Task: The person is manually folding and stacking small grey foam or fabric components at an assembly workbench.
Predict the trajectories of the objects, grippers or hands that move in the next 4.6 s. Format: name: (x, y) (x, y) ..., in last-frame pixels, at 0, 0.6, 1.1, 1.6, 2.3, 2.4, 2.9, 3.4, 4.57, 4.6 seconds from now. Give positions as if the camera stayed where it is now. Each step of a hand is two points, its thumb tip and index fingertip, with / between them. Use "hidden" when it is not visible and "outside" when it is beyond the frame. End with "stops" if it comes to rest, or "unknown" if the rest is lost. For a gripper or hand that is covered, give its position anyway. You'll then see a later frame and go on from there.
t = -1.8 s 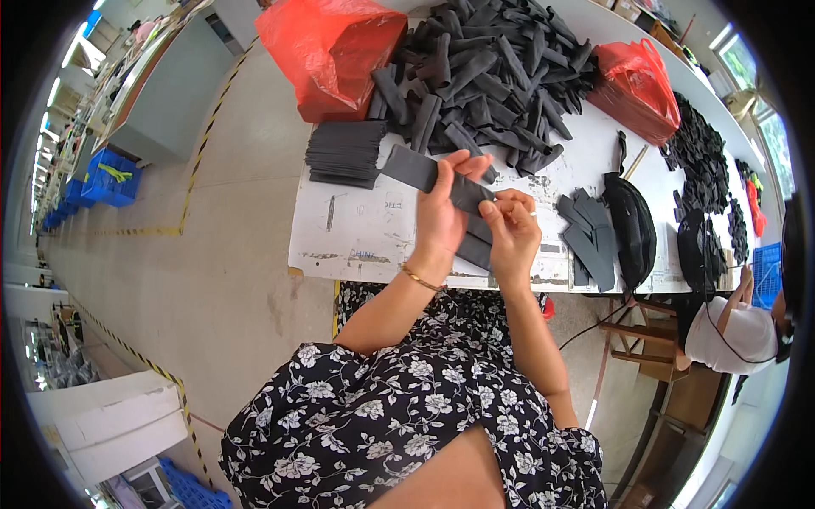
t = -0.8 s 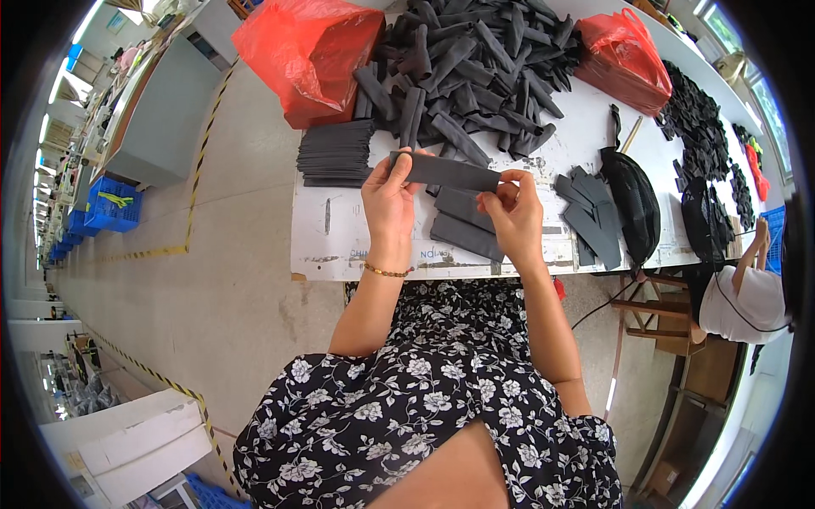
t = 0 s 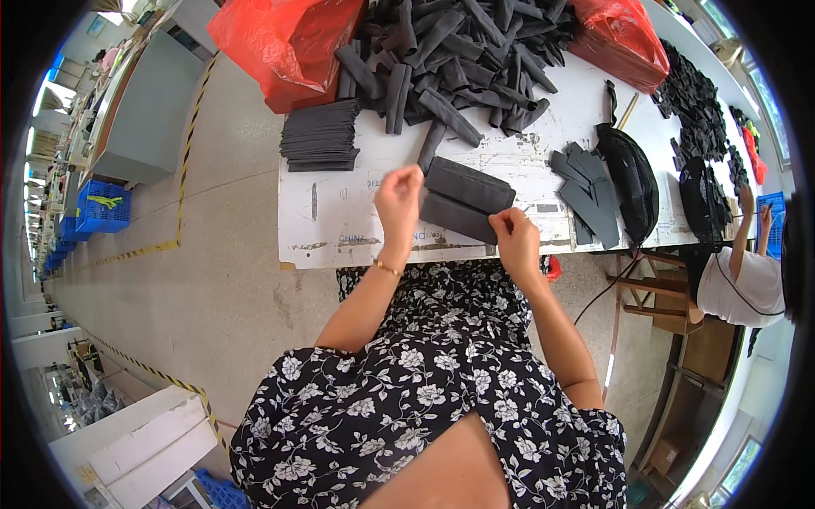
dark grey fabric sleeve: (432, 143) (428, 141) (435, 136) (422, 140) (432, 148) (431, 147) (416, 138) (412, 144) (396, 166) (391, 169)
flat dark insert strip: hidden (572, 203) (508, 181) (491, 188) (488, 170) (488, 169) (482, 179) (483, 188) (466, 197) (466, 196)
left hand: (419, 173)/(416, 172) (419, 124)/(416, 130) (425, 130)/(432, 128) (426, 133)/(432, 132) (444, 144)/(445, 137) (446, 146)/(445, 135) (451, 134)/(468, 132) (441, 133)/(458, 132) (444, 153)/(463, 161) (440, 153)/(459, 162)
right hand: (493, 218)/(500, 221) (578, 223)/(577, 213) (502, 199)/(521, 188) (490, 208)/(505, 190) (499, 178)/(500, 169) (501, 178)/(501, 168) (474, 189)/(487, 152) (490, 211)/(500, 190) (465, 202)/(470, 190) (466, 204)/(471, 191)

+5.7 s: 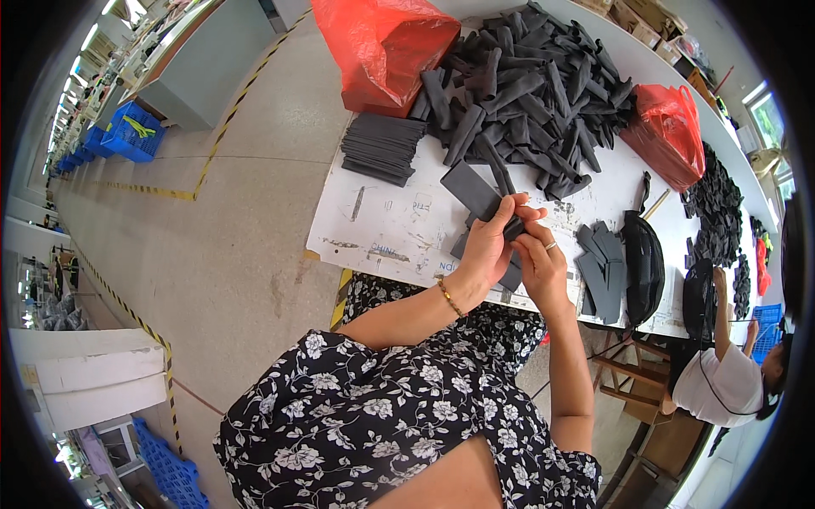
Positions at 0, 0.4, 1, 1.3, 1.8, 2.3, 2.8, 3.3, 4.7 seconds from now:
dark grey fabric sleeve: (484, 201) (476, 198) (475, 195) (455, 184) (465, 203) (462, 208) (490, 202) (497, 239) (486, 234)
left hand: (504, 197)/(523, 200) (493, 188)/(516, 190) (452, 162)/(473, 158) (427, 154)/(446, 147) (423, 163)/(438, 163) (424, 162)/(437, 160) (497, 197)/(492, 190) (485, 209)/(487, 206) (469, 188)/(480, 193)
right hand: (519, 244)/(520, 237) (515, 237)/(517, 233) (501, 227)/(508, 226) (520, 240)/(523, 238) (497, 235)/(508, 230) (494, 257)/(495, 247) (499, 220)/(509, 206) (516, 214)/(514, 214) (502, 241)/(506, 236)

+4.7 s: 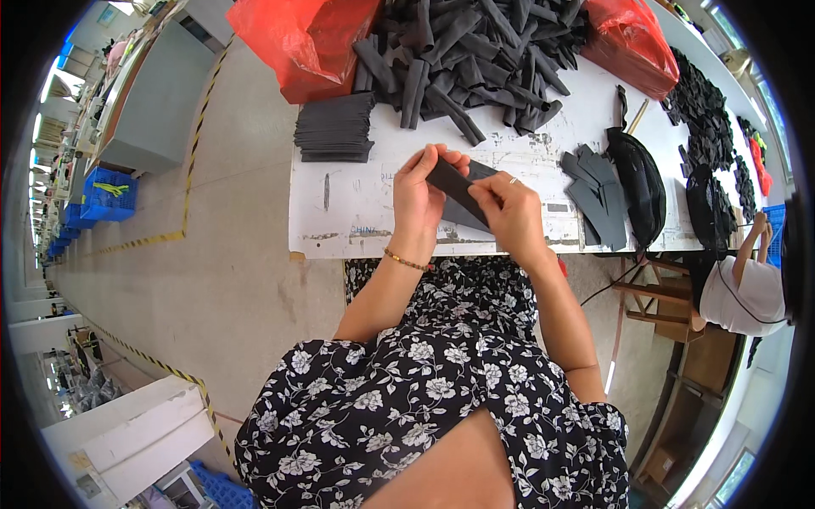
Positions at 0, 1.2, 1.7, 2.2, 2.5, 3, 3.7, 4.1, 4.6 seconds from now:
dark grey fabric sleeve: (460, 188) (475, 218) stops
dark grey fabric sleeve: (456, 116) (454, 111) (464, 139) (451, 142) (437, 141) (438, 138) (452, 136) (429, 114) (417, 133)
flat dark insert strip: hidden (584, 202) (548, 147) (519, 150) (524, 175) (509, 167) (525, 158) (494, 173) (468, 167)
left hand: (429, 146)/(443, 148) (457, 117)/(456, 121) (469, 135)/(478, 130) (462, 143)/(466, 132) (447, 133)/(453, 130) (453, 135)/(456, 130) (480, 144)/(469, 125) (465, 119)/(487, 119) (439, 129)/(462, 128)
right hand: (479, 191)/(482, 185) (586, 220)/(592, 209) (557, 175)/(548, 142) (521, 169)/(525, 156) (528, 192)/(531, 159) (522, 183)/(517, 162) (528, 168)/(520, 146) (499, 197)/(508, 169) (467, 180)/(472, 165)

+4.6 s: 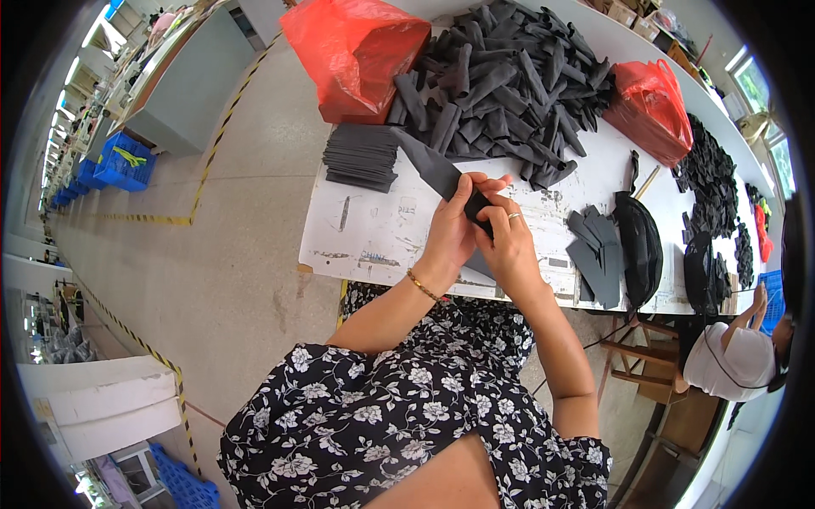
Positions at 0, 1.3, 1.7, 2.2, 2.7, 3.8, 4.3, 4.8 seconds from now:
dark grey fabric sleeve: (441, 174) (447, 184) (449, 187) (416, 167) (443, 195) (483, 264) stops
dark grey fabric sleeve: (444, 129) (444, 129) (444, 129) (444, 129) (444, 129) (431, 135) (434, 151) (445, 172)
flat dark insert strip: hidden hidden hidden hidden hidden (582, 258) (583, 265) (512, 226)
left hand: (462, 174)/(483, 177) (472, 181)/(492, 193) (475, 184)/(495, 194) (436, 158)/(464, 153) (393, 157)/(405, 149) (429, 137)/(420, 136) (438, 154)/(438, 152) (453, 163)/(461, 165)
right hand: (479, 226)/(487, 213) (495, 226)/(497, 222) (496, 226)/(496, 222) (522, 213)/(521, 217) (489, 217)/(494, 212) (577, 268)/(593, 261) (593, 262)/(590, 252) (506, 245)/(521, 235)

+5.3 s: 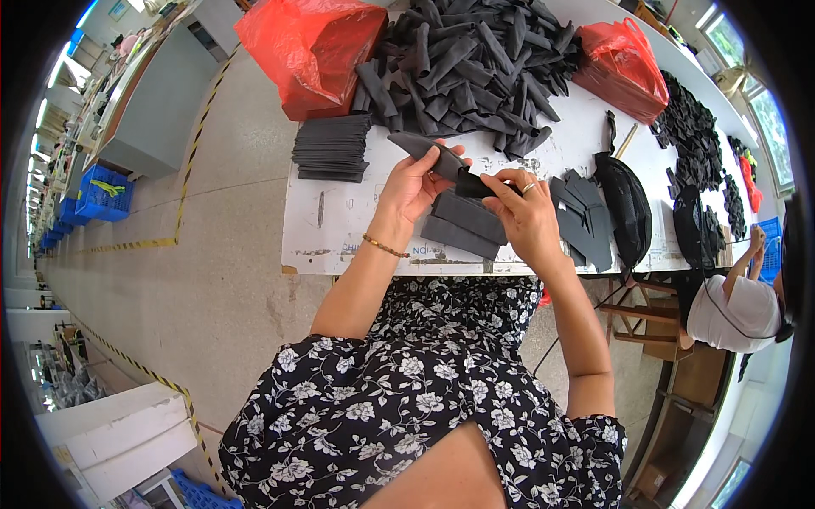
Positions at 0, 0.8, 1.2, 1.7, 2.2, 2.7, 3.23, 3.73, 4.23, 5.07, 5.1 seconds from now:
dark grey fabric sleeve: (430, 157) (415, 148) (416, 148) (390, 149) (410, 160) (427, 167) (429, 166) (426, 170) (413, 166) (384, 154) (387, 154)
flat dark insert strip: (481, 187) (483, 191) (470, 192) (458, 191) (464, 195) hidden hidden hidden hidden hidden hidden
left hand: (431, 145)/(442, 142) (459, 148)/(474, 136) (443, 146)/(463, 146) (416, 148)/(436, 146) (413, 141)/(435, 139) (428, 148)/(449, 146) (433, 149)/(454, 147) (428, 151)/(450, 148) (400, 144)/(428, 138) (363, 130)/(388, 120) (368, 131)/(393, 121)
right hand: (489, 203)/(487, 179) (474, 202)/(488, 160) (474, 209)/(478, 189) (470, 216)/(475, 197) (475, 214)/(478, 206) (479, 204)/(481, 197) (481, 200)/(483, 197) (475, 203)/(478, 198) (490, 186)/(491, 190) (473, 192)/(480, 178) (460, 189)/(468, 175)

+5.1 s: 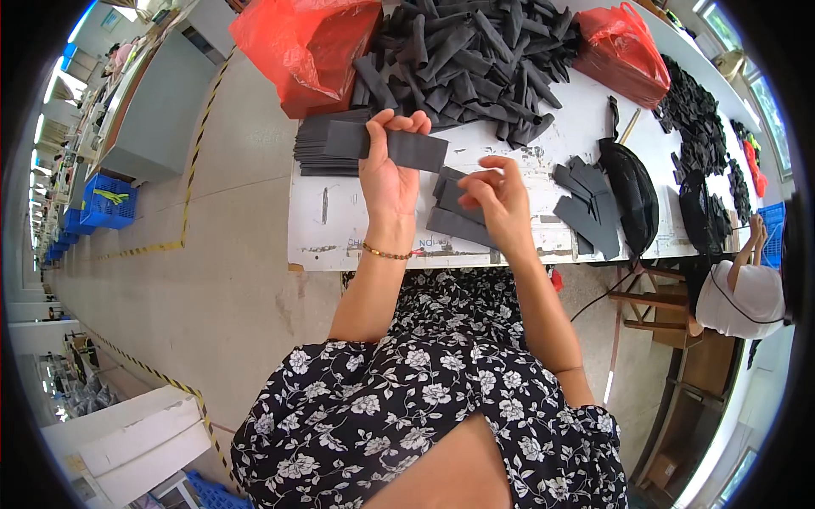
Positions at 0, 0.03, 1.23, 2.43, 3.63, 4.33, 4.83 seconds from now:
dark grey fabric sleeve: (387, 146) (390, 146) (471, 227) (464, 226) stops
dark grey fabric sleeve: hidden hidden hidden hidden (433, 115) (438, 144) (419, 156)
flat dark insert strip: hidden hidden hidden hidden (532, 177) (467, 186) (482, 189)
left hand: (364, 123)/(389, 112) (369, 124)/(394, 114) (443, 188)/(427, 170) (473, 178)/(468, 148) (435, 133)/(430, 126) (414, 155)/(424, 149) (416, 149)/(427, 149)
right hand: (479, 182)/(485, 168) (465, 180)/(472, 165) (510, 224)/(527, 221) (476, 223)/(497, 181) (516, 187)/(524, 170) (476, 195)/(480, 168) (490, 212)/(501, 179)

